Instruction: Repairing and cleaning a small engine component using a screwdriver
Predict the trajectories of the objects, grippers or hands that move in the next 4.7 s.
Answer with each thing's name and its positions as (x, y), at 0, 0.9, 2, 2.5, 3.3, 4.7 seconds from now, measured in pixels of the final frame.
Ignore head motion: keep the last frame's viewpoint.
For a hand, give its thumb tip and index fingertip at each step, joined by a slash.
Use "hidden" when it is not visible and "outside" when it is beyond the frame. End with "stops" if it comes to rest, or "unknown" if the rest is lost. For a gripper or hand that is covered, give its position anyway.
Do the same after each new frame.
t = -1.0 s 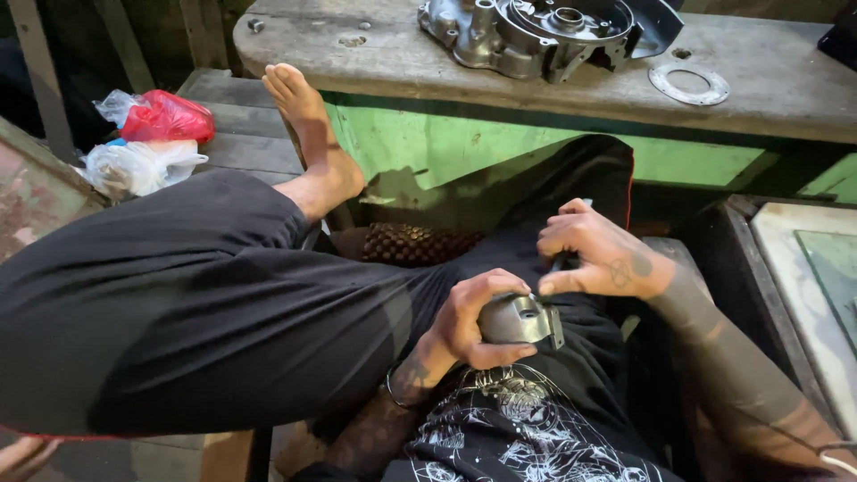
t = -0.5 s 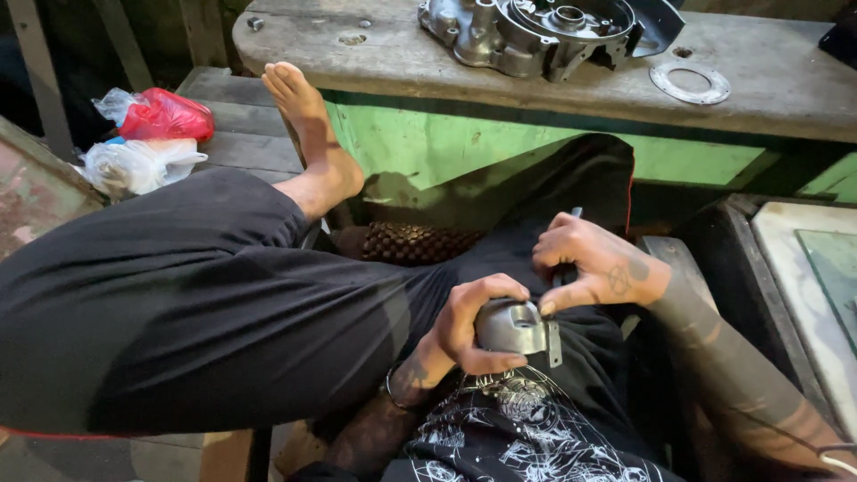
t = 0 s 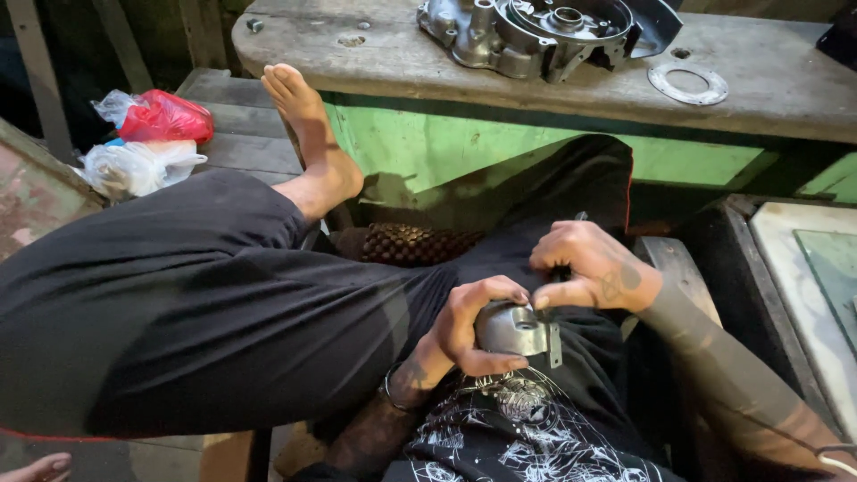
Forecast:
small silver metal engine cover: (516, 331) (519, 325) (486, 260) (476, 257) (472, 249) (510, 274)
thin gray metal hand tool: (558, 262) (565, 254) (529, 238) (536, 241) (544, 231) (540, 246)
left hand: (525, 365)/(521, 303) (531, 357)/(521, 299) (521, 277)/(465, 223) (515, 275)/(455, 220) (509, 266)/(438, 221) (531, 299)/(486, 238)
right hand: (529, 307)/(549, 286) (535, 315)/(562, 279) (535, 242)/(543, 237) (543, 244)/(547, 240) (545, 241)/(552, 233) (539, 243)/(544, 241)

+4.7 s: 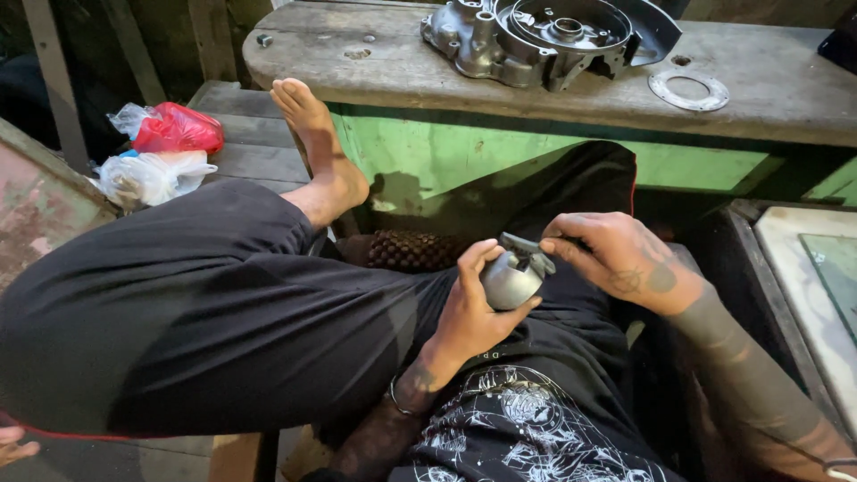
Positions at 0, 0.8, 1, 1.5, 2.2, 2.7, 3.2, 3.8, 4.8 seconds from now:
small silver metal engine cover: (513, 278) (475, 258) (503, 272) (487, 259) (498, 286) stops
thin gray metal hand tool: (542, 250) (549, 243) (544, 245) (551, 242) (570, 230) (577, 232) (574, 237) (578, 245) (587, 227)
left hand: (535, 303)/(489, 243) (507, 274)/(451, 234) (529, 293)/(480, 246) (507, 278)/(460, 229) (492, 306)/(497, 261) stops
right hand: (541, 247)/(546, 246) (551, 245)/(556, 242) (545, 245)/(553, 248) (550, 246)/(555, 239) (550, 241)/(557, 239) (545, 251)/(557, 248) (542, 256)/(553, 257) (549, 268)/(561, 271) (553, 243)/(567, 245)

